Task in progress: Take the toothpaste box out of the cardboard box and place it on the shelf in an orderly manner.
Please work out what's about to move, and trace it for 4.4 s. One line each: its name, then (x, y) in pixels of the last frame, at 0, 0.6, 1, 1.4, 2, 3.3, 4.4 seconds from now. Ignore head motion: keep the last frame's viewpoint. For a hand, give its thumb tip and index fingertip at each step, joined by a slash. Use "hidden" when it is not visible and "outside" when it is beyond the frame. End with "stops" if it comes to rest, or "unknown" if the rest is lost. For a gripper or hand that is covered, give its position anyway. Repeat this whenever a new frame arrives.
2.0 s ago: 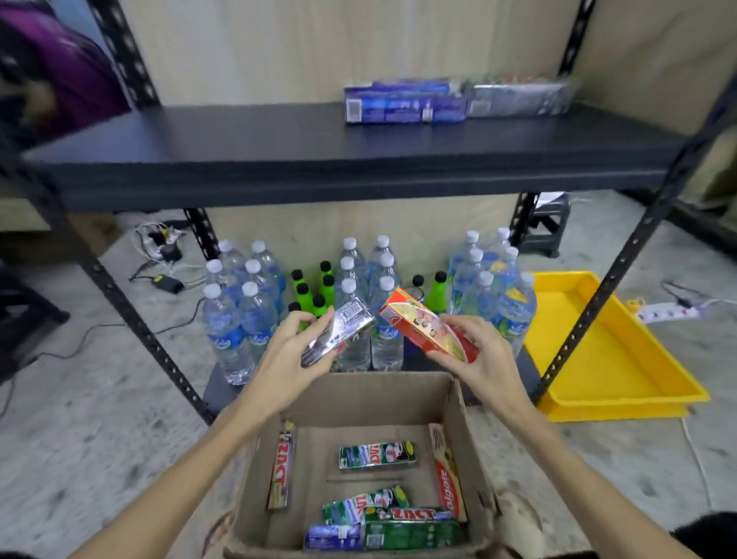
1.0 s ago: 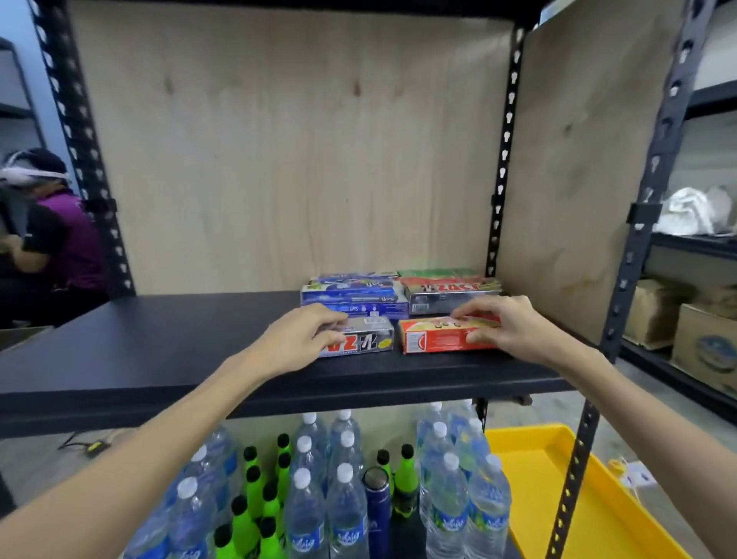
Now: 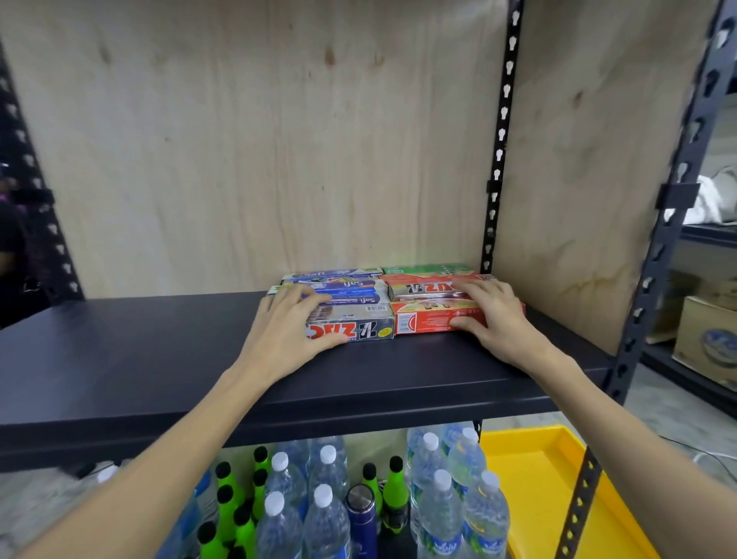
silver Zact Smokers toothpaste box: outside outside outside outside outside outside (211, 461)
green Zact toothpaste box: outside outside outside outside outside outside (398, 530)
left hand: (347, 331)/(328, 296) (346, 510)/(319, 443) outside outside outside outside (160, 535)/(178, 472)
right hand: (453, 318)/(457, 282) (375, 505)/(402, 441) outside outside outside outside (453, 546)/(438, 448)

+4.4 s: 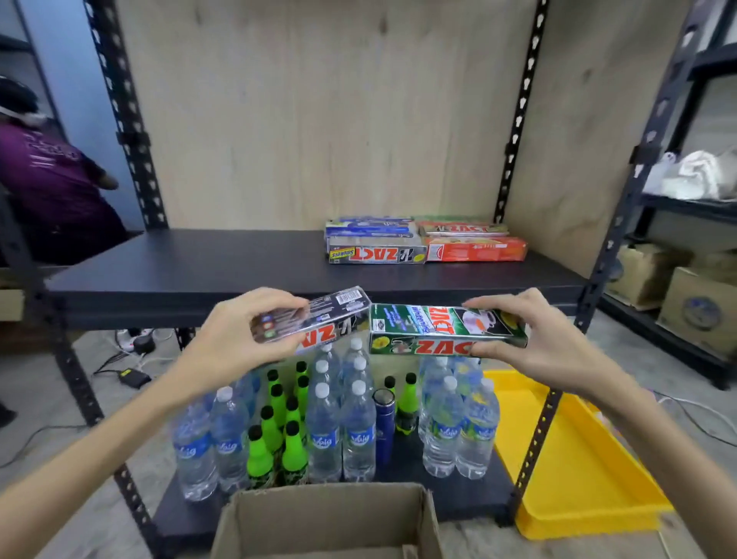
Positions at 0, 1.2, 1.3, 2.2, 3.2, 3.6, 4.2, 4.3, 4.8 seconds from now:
silver Zact Smokers toothpaste box: (313, 319) (373, 211) (373, 210) (367, 212) stops
green Zact toothpaste box: (447, 330) (440, 214) stops
left hand: (299, 344)/(307, 311) (369, 210)/(368, 190) (370, 211)/(364, 190) (398, 271)/(393, 247) outside outside outside outside outside
right hand: (473, 352)/(466, 306) (456, 219)/(456, 195) (455, 218)/(456, 191) (429, 280)/(443, 251) outside outside outside outside outside

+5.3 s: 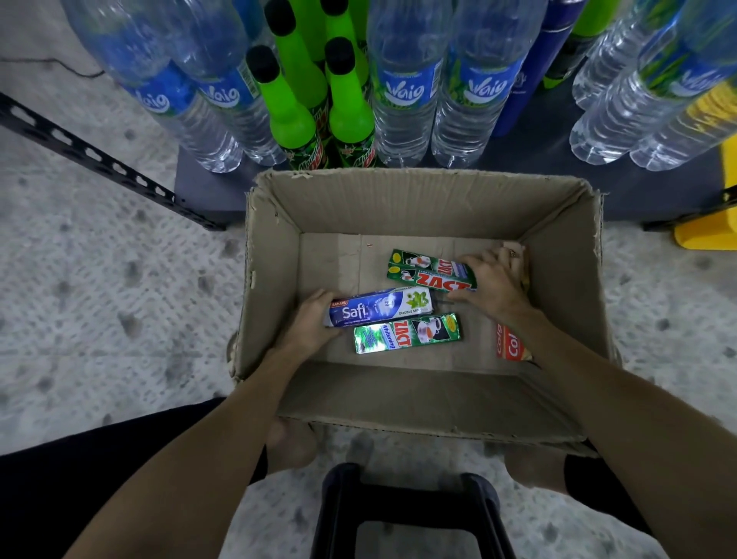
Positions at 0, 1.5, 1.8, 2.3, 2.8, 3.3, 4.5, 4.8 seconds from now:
green Zact toothpaste box: (407, 333) hidden hidden hidden hidden hidden (418, 328) (403, 311)
red and cream Colgate toothpaste box: (514, 302) hidden hidden hidden hidden hidden (516, 288) (497, 287)

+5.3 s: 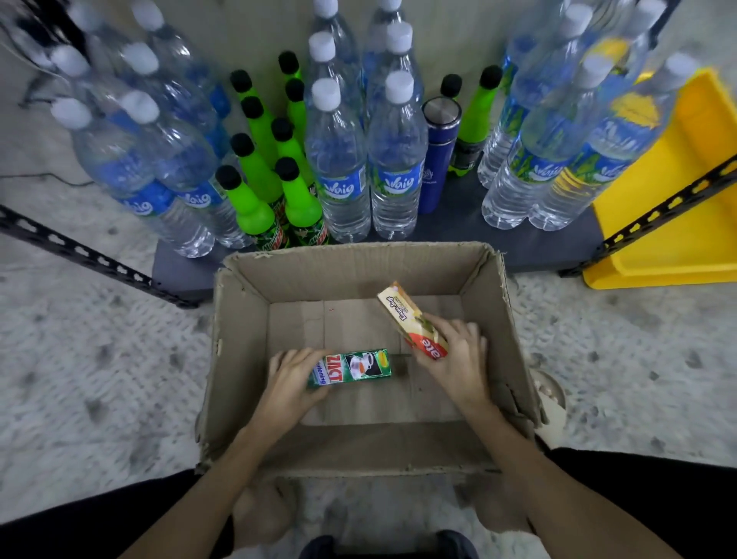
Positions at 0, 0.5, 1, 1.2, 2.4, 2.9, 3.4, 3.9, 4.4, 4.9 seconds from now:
green Zact toothpaste box: (348, 368) (329, 312) (295, 33) outside outside outside outside stops
red and cream Colgate toothpaste box: (416, 324) (441, 286) outside hidden outside outside stops
left hand: (331, 387)/(331, 354) (310, 366)/(303, 309) unknown
right hand: (416, 352)/(426, 318) (441, 330)/(447, 263) unknown

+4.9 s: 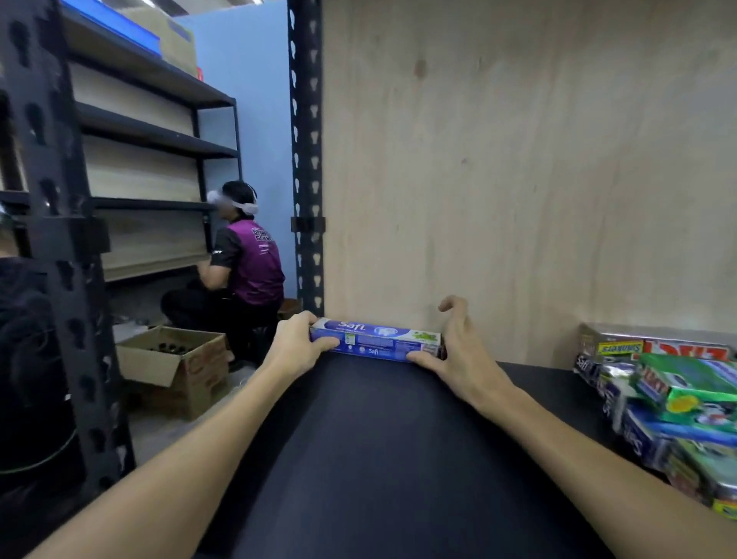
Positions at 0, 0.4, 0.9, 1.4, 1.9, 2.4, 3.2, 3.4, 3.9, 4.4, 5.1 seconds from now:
green Zact toothpaste box: (693, 390) (693, 390) (693, 390) (693, 390) (716, 394) outside outside stops
blue Safi toothpaste box: (736, 404) (736, 404) (736, 404) (736, 404) (736, 404) (736, 404) (736, 404) (736, 404) (712, 413) (483, 397) (411, 411)
left hand: (334, 339)/(319, 329) (339, 344)/(318, 325) (458, 402)/(430, 362) outside/(666, 363) (709, 391)/(675, 350) outside outside/(709, 414) (676, 397)/(671, 373) (623, 392)/(625, 380) (405, 379)/(419, 371) (323, 419)/(328, 395)
right hand: (414, 354)/(439, 314) (414, 352)/(450, 311) (511, 422)/(545, 354) outside outside outside outside outside outside (577, 383)/(552, 371) (495, 438)/(495, 397)

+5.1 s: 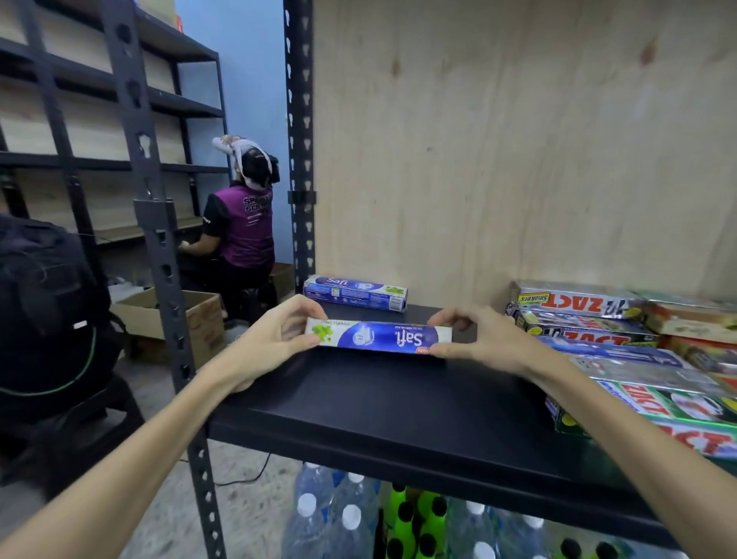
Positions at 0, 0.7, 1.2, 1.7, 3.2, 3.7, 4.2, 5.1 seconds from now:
blue Safi toothpaste box: (378, 337) (363, 354) (354, 346) (347, 306) (351, 301) stops
blue Safi toothpaste box: (610, 352) (610, 352) (610, 352) (610, 352) (610, 352) (590, 349) (505, 348) (372, 345)
left hand: (317, 341)/(320, 325) (342, 343)/(321, 340) (317, 366)/(329, 329) (311, 309)/(298, 297) (401, 338)/(384, 302) (541, 349)/(550, 325) (449, 339)/(468, 330) (311, 329)/(316, 318)
right hand: (430, 350)/(434, 326) (396, 362)/(400, 363) (406, 350)/(418, 309) (377, 318)/(391, 297) (409, 355)/(431, 318) (635, 349)/(647, 336) (570, 336)/(551, 325) (426, 340)/(421, 330)

